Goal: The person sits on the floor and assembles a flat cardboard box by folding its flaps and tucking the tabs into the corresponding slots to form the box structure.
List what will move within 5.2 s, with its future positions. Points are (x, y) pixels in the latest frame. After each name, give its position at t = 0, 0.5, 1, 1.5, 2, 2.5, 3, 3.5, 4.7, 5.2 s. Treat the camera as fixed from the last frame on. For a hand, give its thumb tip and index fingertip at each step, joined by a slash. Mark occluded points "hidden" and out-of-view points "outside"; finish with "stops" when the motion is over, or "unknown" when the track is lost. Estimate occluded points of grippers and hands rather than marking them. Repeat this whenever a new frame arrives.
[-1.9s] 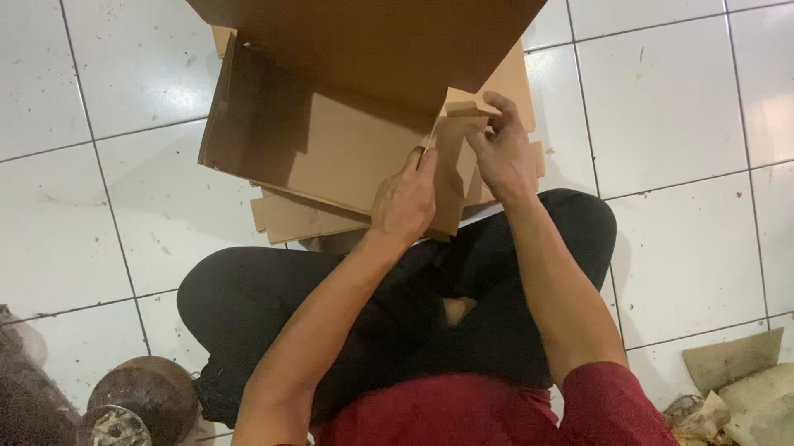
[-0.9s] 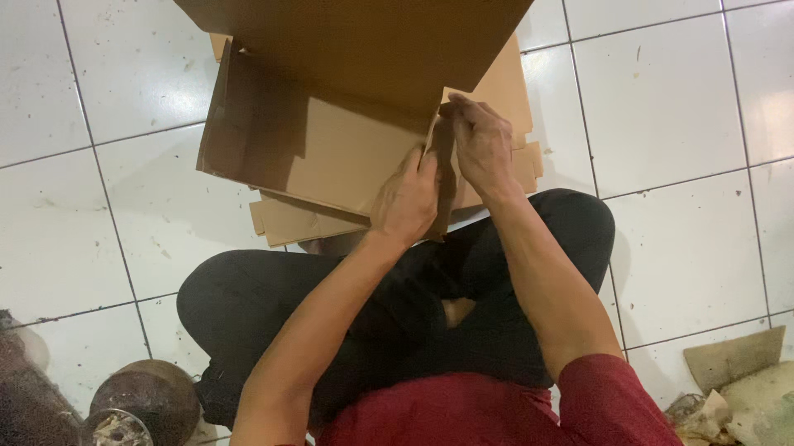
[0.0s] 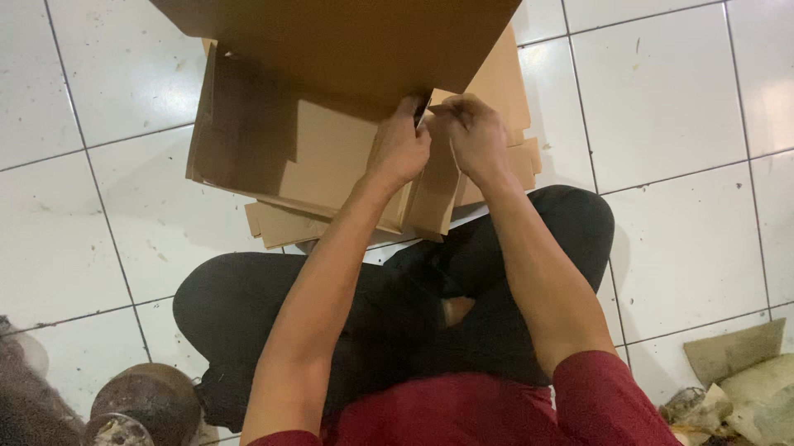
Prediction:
brown cardboard box with lid: (329, 113) (327, 113) (324, 113) (319, 115) (317, 116) (315, 118) (314, 118) (303, 116) (294, 104) (292, 108)
left hand: (419, 124)/(418, 106) (425, 122)/(422, 109) (426, 122)/(425, 112) (423, 119)/(421, 108) (416, 120)/(418, 118) (425, 111)/(423, 98) (423, 105)/(418, 101) (406, 110)/(405, 101) (382, 208)/(392, 178) (383, 206)/(395, 176)
right hand: (440, 117)/(439, 107) (437, 113)/(434, 106) (447, 108)/(442, 103) (435, 114)/(426, 103) (434, 111)/(433, 104) (432, 106)/(426, 99) (447, 104)/(437, 113) (408, 136)/(407, 113) (403, 225)/(399, 203) (407, 223)/(400, 218)

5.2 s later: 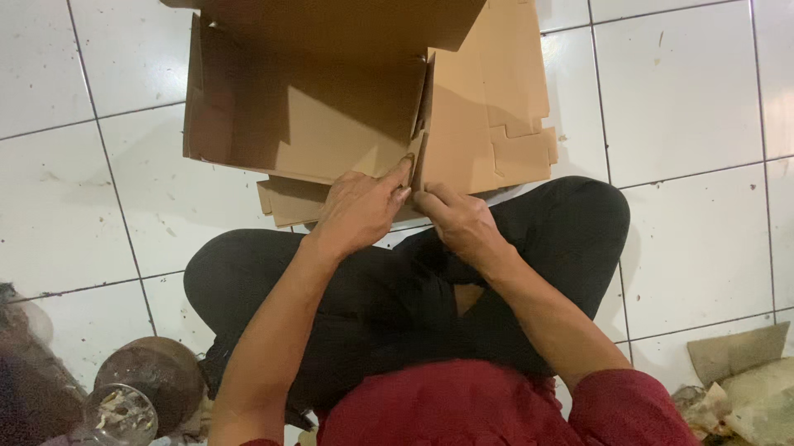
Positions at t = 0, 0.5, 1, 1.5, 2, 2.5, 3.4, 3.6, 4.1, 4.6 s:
right hand: (423, 206)/(416, 200) (426, 193)/(426, 198) (426, 192)/(429, 197) (427, 195)/(433, 196) (427, 191)/(433, 189) (430, 189)/(434, 189) (415, 189)/(416, 180) (413, 187)/(417, 179) (427, 210)/(411, 189) (422, 191)/(425, 188)

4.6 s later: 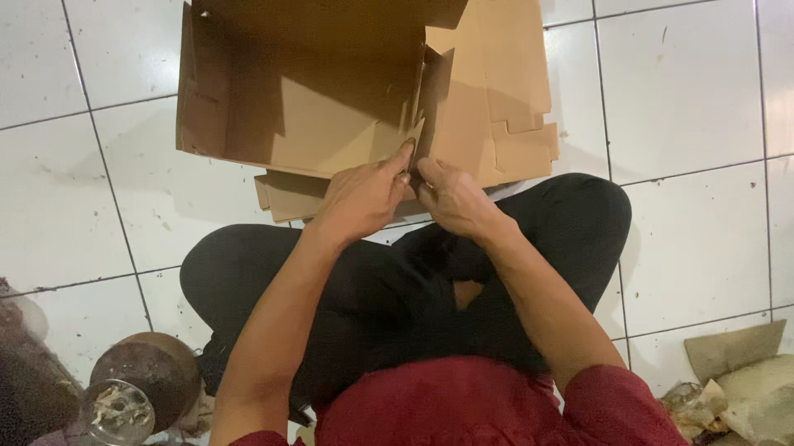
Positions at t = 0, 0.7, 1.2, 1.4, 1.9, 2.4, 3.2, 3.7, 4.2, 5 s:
brown cardboard box with lid: (311, 73) (314, 75) (314, 74) (315, 75) (315, 73) (298, 74) (284, 56) (280, 56) (287, 70) (285, 79)
left hand: (399, 178)/(414, 143) (402, 176)/(414, 141) (405, 175)/(414, 155) (399, 175)/(410, 157) (403, 175)/(408, 162) (415, 159)/(417, 146) (404, 99)/(395, 50) (408, 75)/(379, 23) (410, 63)/(389, 55) (390, 73)/(371, 41)
right hand: (422, 188)/(426, 185) (418, 187)/(414, 175) (414, 183)/(412, 179) (416, 186)/(412, 167) (408, 181)/(414, 165) (425, 140)/(422, 148) (412, 68)/(416, 27) (408, 69)/(397, 31) (405, 79)/(402, 50) (413, 62)/(401, 51)

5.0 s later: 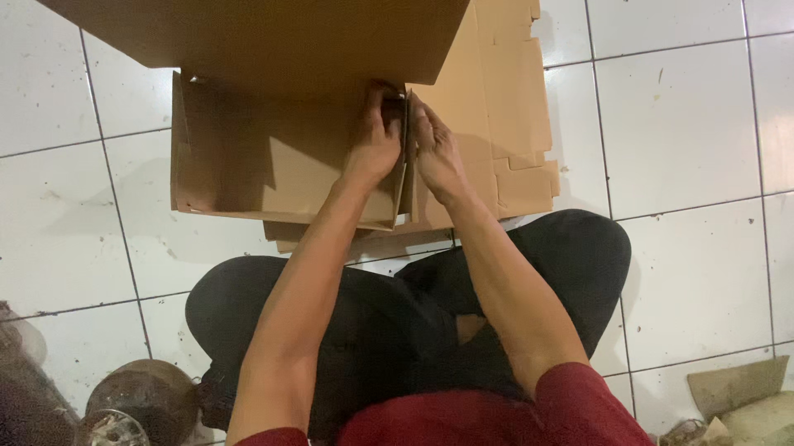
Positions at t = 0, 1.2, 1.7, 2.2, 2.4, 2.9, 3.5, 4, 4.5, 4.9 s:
brown cardboard box with lid: (295, 116) (296, 115) (290, 113) (324, 114) (353, 122) (399, 144) (391, 137) (393, 122) (393, 123) (397, 104)
left hand: (396, 109)/(378, 79) (407, 159)/(398, 152) (403, 155)/(392, 153) (416, 135)/(427, 147) (475, 146)/(471, 160) (300, 191)/(253, 174) (317, 194)/(290, 150) (306, 189)/(282, 148) (315, 186)/(286, 162) (311, 185)/(264, 161)
right hand: (420, 106)/(408, 94) (428, 134)/(402, 138) (412, 154)/(404, 156) (422, 152)/(433, 136) (452, 172)/(459, 153) (492, 151)/(498, 148) (479, 118)/(475, 84) (487, 120)/(491, 97) (491, 119)/(491, 103) (497, 96)/(488, 78)

